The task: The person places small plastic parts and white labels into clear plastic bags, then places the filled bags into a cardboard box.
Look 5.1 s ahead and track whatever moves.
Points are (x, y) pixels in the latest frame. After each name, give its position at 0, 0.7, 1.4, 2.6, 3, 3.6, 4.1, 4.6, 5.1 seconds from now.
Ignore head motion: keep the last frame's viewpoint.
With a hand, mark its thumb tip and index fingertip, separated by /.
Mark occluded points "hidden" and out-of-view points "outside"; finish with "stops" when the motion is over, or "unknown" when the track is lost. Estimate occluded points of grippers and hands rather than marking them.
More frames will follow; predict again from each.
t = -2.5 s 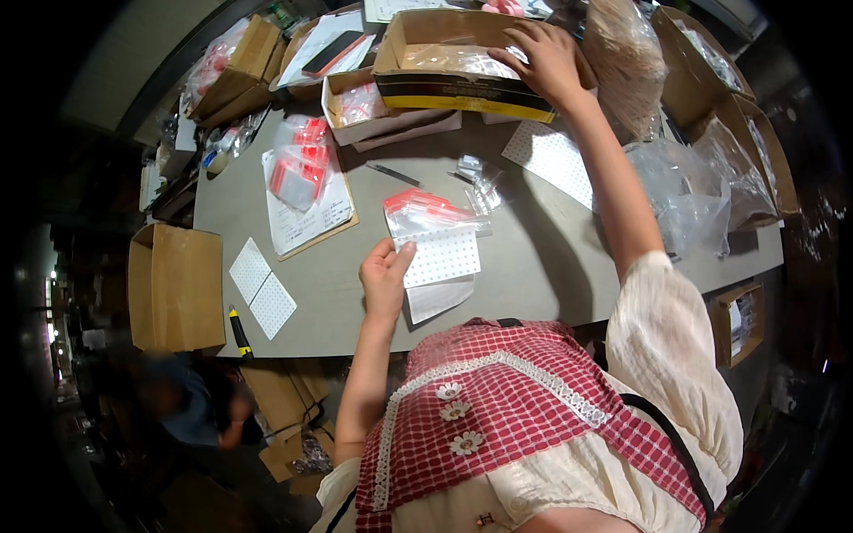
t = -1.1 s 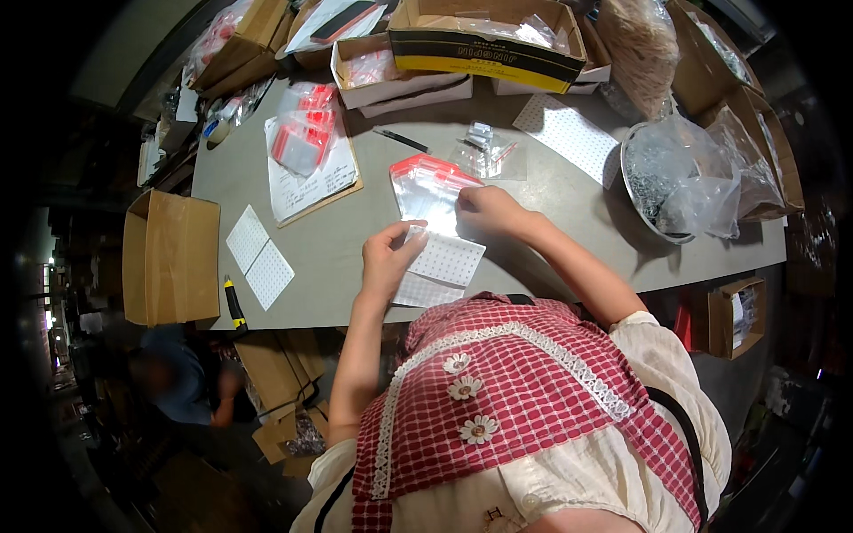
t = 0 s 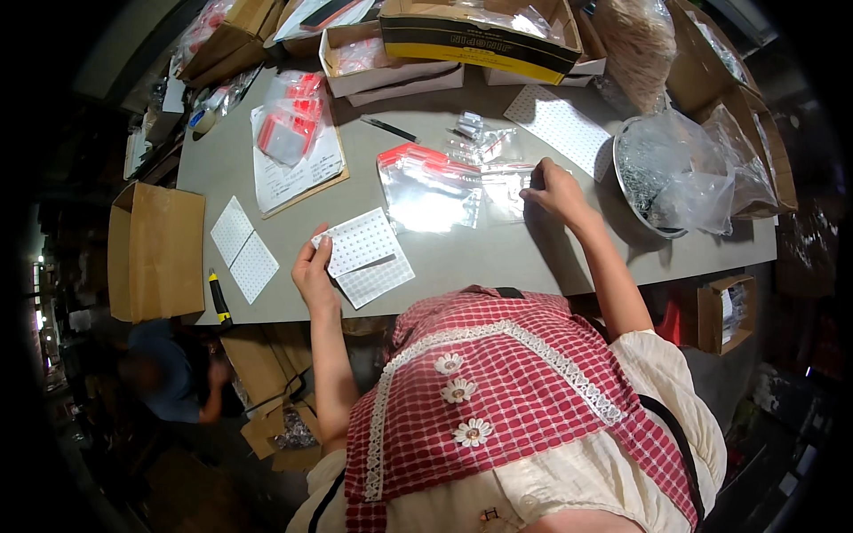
folded white label sheet: (367, 256) (370, 252) (470, 256) (476, 264) (480, 265) (468, 269) stops
small clear zip bag: (507, 192) (528, 147) hidden hidden hidden (535, 115) (527, 113) (528, 33) (519, 24)
left hand: (325, 236)/(326, 224) (332, 232)/(330, 220) (499, 227)/(492, 217) (494, 244)/(487, 239) (494, 243)/(485, 240) (484, 244)/(475, 242) (484, 245)/(472, 243) (484, 243)/(473, 243) (486, 241)/(478, 240)
right hand: (530, 191)/(539, 178) (502, 182)/(493, 168) (519, 171)/(512, 156) (502, 173)/(507, 149) (519, 177)/(525, 168) (543, 115)/(551, 103) (544, 116)/(548, 109) (544, 35)/(543, 38) (512, 163)/(508, 152)

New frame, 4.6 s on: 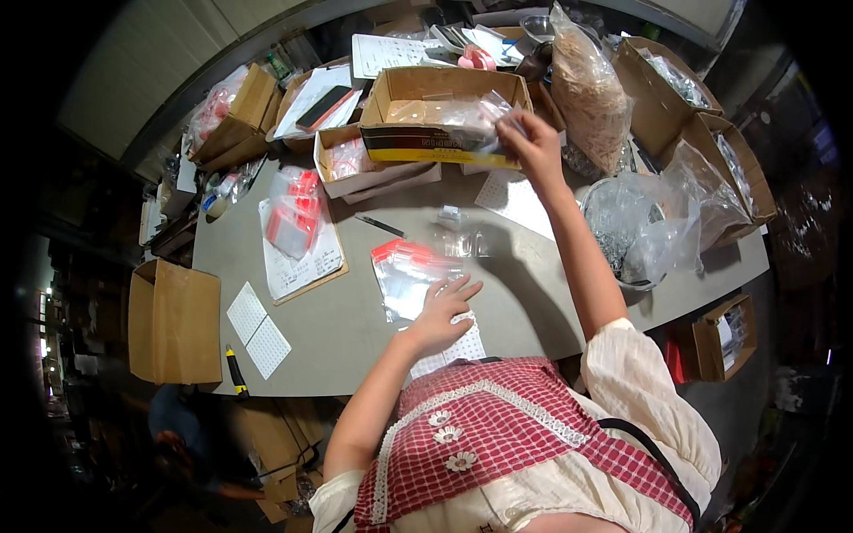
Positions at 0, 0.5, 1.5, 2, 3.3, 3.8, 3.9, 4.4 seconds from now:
folded white label sheet: (456, 345) (457, 345) (460, 345) (476, 344) (482, 355) stops
small clear zip bag: (469, 243) (471, 242) (485, 276) (480, 270) (496, 271) stops
left hand: (471, 322)/(462, 323) (473, 320)/(466, 320) (446, 310)/(446, 313) (455, 317)/(450, 317) (466, 322)/(463, 319) (462, 324)/(459, 324) (463, 327)/(460, 326) (466, 330)/(463, 326)
right hand: (501, 125)/(502, 127) (490, 247)/(486, 237) (473, 317)/(468, 303) (491, 282)/(494, 272) (480, 326)/(476, 312) (461, 293)/(465, 290) (457, 288)/(462, 284) (457, 286)/(458, 278)

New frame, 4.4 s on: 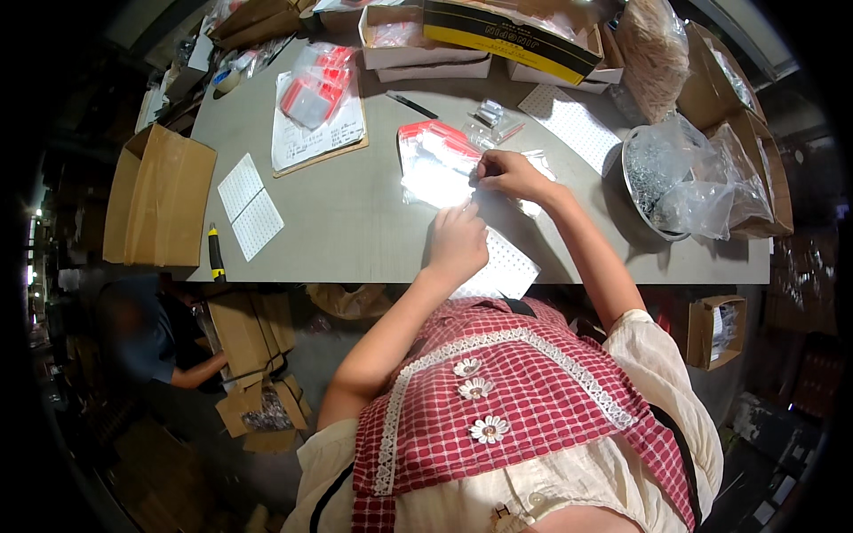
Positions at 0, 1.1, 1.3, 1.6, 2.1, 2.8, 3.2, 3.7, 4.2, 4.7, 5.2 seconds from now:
folded white label sheet: (501, 268) (508, 256) (477, 237) (457, 223) (437, 225) (429, 228) (437, 247) (498, 249) (489, 249) (484, 253) (483, 258)
small clear zip bag: (536, 171) (522, 184) (520, 175) (540, 15) (566, 39) hidden hidden hidden hidden hidden hidden
small clear zip bag: (457, 180) (490, 184) hidden hidden hidden hidden (490, 183) (497, 189) stops
left hand: (483, 233)/(479, 229) (490, 224)/(489, 224) (445, 202)/(449, 189) (413, 198)/(418, 186) (386, 208)/(389, 195) (381, 215)/(388, 205) (390, 228)/(394, 212) (475, 208)/(478, 204) (486, 219)/(479, 213) (476, 218)/(474, 216) (475, 221)/(474, 215)
right hand: (482, 185)/(484, 178) (507, 199)/(515, 178) (515, 161)/(524, 156) (545, 9)/(559, 2) (506, 147)/(512, 153) (477, 150)/(497, 154) (504, 183)/(501, 173) (515, 209)/(514, 192) (510, 238)/(510, 214) (516, 227)/(518, 215) (520, 229)/(515, 217)

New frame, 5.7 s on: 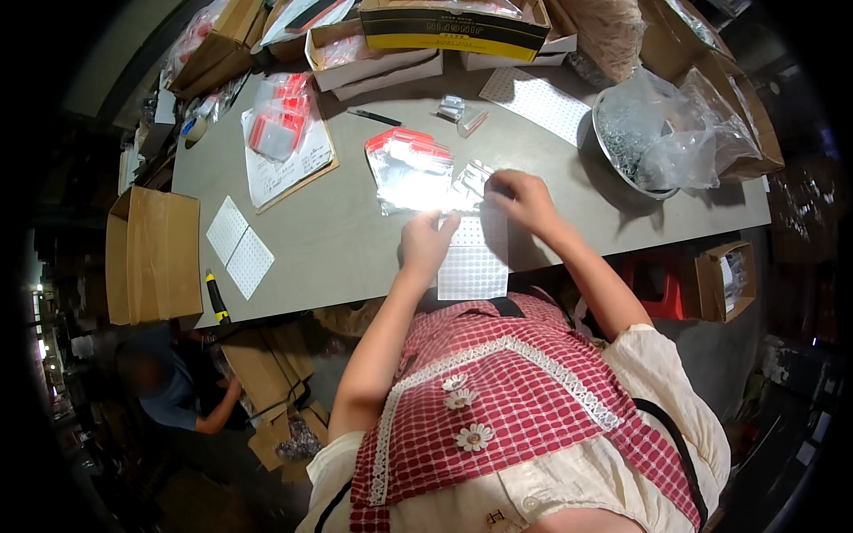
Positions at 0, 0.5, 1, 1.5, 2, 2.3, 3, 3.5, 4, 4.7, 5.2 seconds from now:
folded white label sheet: (473, 256) (489, 261) (491, 262) (499, 260) (491, 262) (492, 262) (485, 257) (494, 261) (505, 265) (485, 251) (478, 247)
small clear zip bag: (473, 183) (481, 181) (457, 157) (457, 157) hidden hidden hidden hidden hidden hidden hidden
small clear zip bag: hidden hidden (447, 189) (472, 187) (458, 136) stops
small clear zip bag: hidden hidden hidden hidden hidden hidden (476, 184) (492, 190) (495, 183) (501, 171) (498, 172)
left hand: (458, 218)/(448, 221) (470, 232)/(464, 223) (473, 234)/(464, 228) (480, 236)/(473, 225) (477, 233)/(471, 216) (475, 231)/(469, 216) (464, 228)/(455, 225) (472, 235)/(464, 232) (487, 245)/(479, 237) (468, 221)/(464, 222) (457, 212)/(451, 208)
right hand: (493, 202)/(490, 195) (494, 178)/(502, 169) (479, 184)/(489, 169) (512, 188)/(514, 176) (510, 230)/(500, 217) (509, 234)/(499, 225) (497, 181)/(511, 173) (490, 187)/(501, 177) (468, 192)/(469, 181) (492, 218)/(484, 206) (486, 194)/(486, 189)

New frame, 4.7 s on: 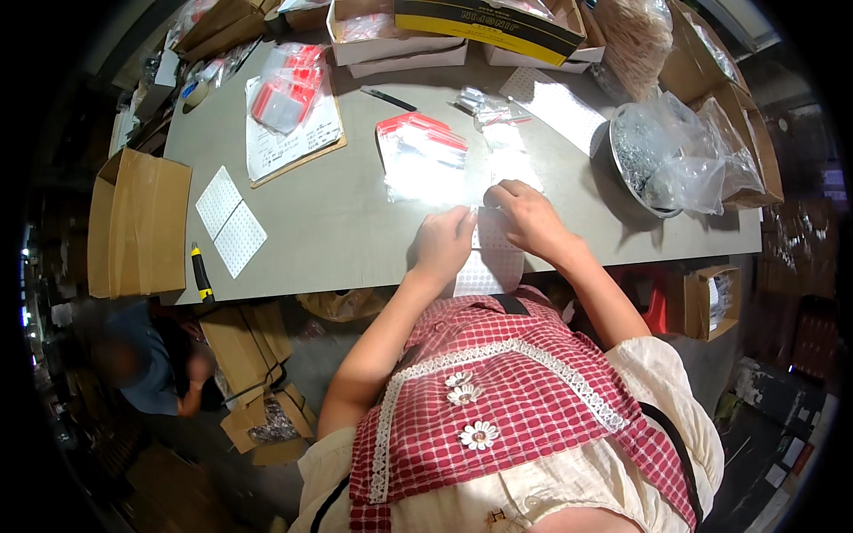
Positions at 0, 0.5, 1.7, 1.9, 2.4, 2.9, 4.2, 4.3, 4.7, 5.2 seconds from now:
folded white label sheet: (489, 249) (482, 244) (504, 260) (507, 260) (494, 253) (494, 255) (497, 255) (495, 254) (480, 249) (481, 247)
small clear zip bag: (514, 171) (513, 172) (567, 181) (567, 181) (567, 181) (567, 181) (567, 181) (567, 181) (547, 179) (543, 171)
small clear zip bag: hidden hidden (476, 179) (483, 178) (525, 165) (525, 165) (525, 165) (525, 165) (545, 172) (559, 162)
small clear zip bag: hidden hidden hidden hidden hidden hidden (455, 170) (466, 178) (491, 182) (491, 182)
left hand: (475, 217)/(469, 217) (464, 206)/(457, 201) (484, 234)/(481, 228) (485, 232)/(481, 225) (475, 220)/(472, 218) (470, 220)/(472, 215) (475, 226)/(468, 222) (468, 221)/(462, 218) (455, 219)/(449, 219) (451, 220)/(445, 221)
right hand: (500, 217)/(493, 203) (497, 192)/(497, 186) (503, 169)/(501, 161) (498, 182)/(496, 169) (498, 217)/(495, 199) (498, 219)/(492, 205) (470, 177)/(484, 158) (477, 180)/(491, 156) (546, 168)/(553, 153) (544, 181)/(550, 161)

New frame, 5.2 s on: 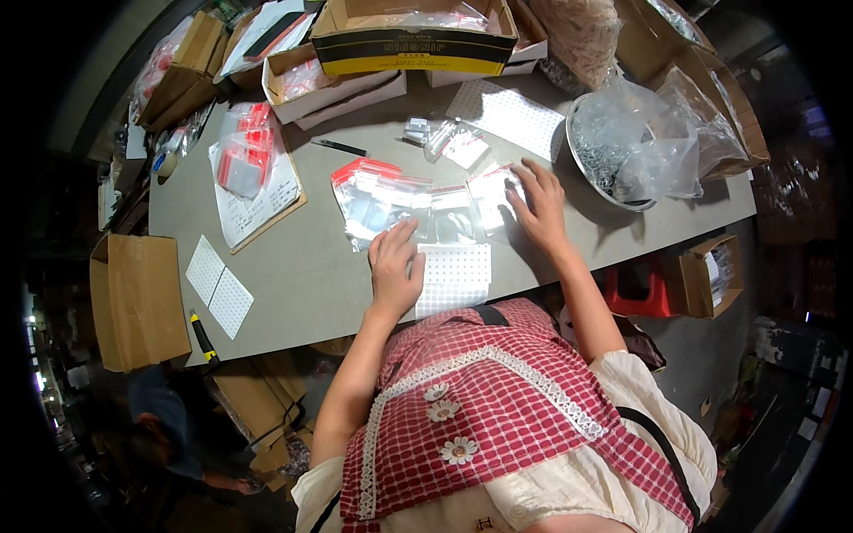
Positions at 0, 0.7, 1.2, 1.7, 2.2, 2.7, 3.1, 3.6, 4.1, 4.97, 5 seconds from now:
folded white label sheet: (453, 277) (451, 277) (449, 279) (449, 280) (447, 279) (448, 279) (452, 283) (457, 291) (447, 293) stops
small clear zip bag: (496, 195) (518, 188) stops
small clear zip bag: (493, 197) (527, 184) (537, 184) (546, 181) (543, 170) (542, 176) (569, 213) stops
small clear zip bag: (452, 213) (452, 213) (452, 213) (452, 213) (452, 213) (452, 213) (455, 209) (459, 210) (561, 221) (553, 221) (553, 221)
left hand: (420, 256)/(414, 258) (417, 255)/(414, 256) (415, 254)/(411, 257) (415, 253)/(411, 256) (412, 252)/(410, 253) (414, 251)/(411, 253) (418, 263)/(413, 265) (422, 274)/(417, 273) (413, 276)/(408, 280) stops
right hand: (507, 197)/(511, 175) (539, 196)/(524, 168) (546, 186)/(542, 182) (552, 176)/(546, 173) (527, 177)/(536, 152) (528, 188)/(537, 149) (482, 203)/(465, 158) (483, 213)/(460, 178) (588, 230)/(591, 201) (578, 228)/(580, 209) (581, 228)/(584, 210)

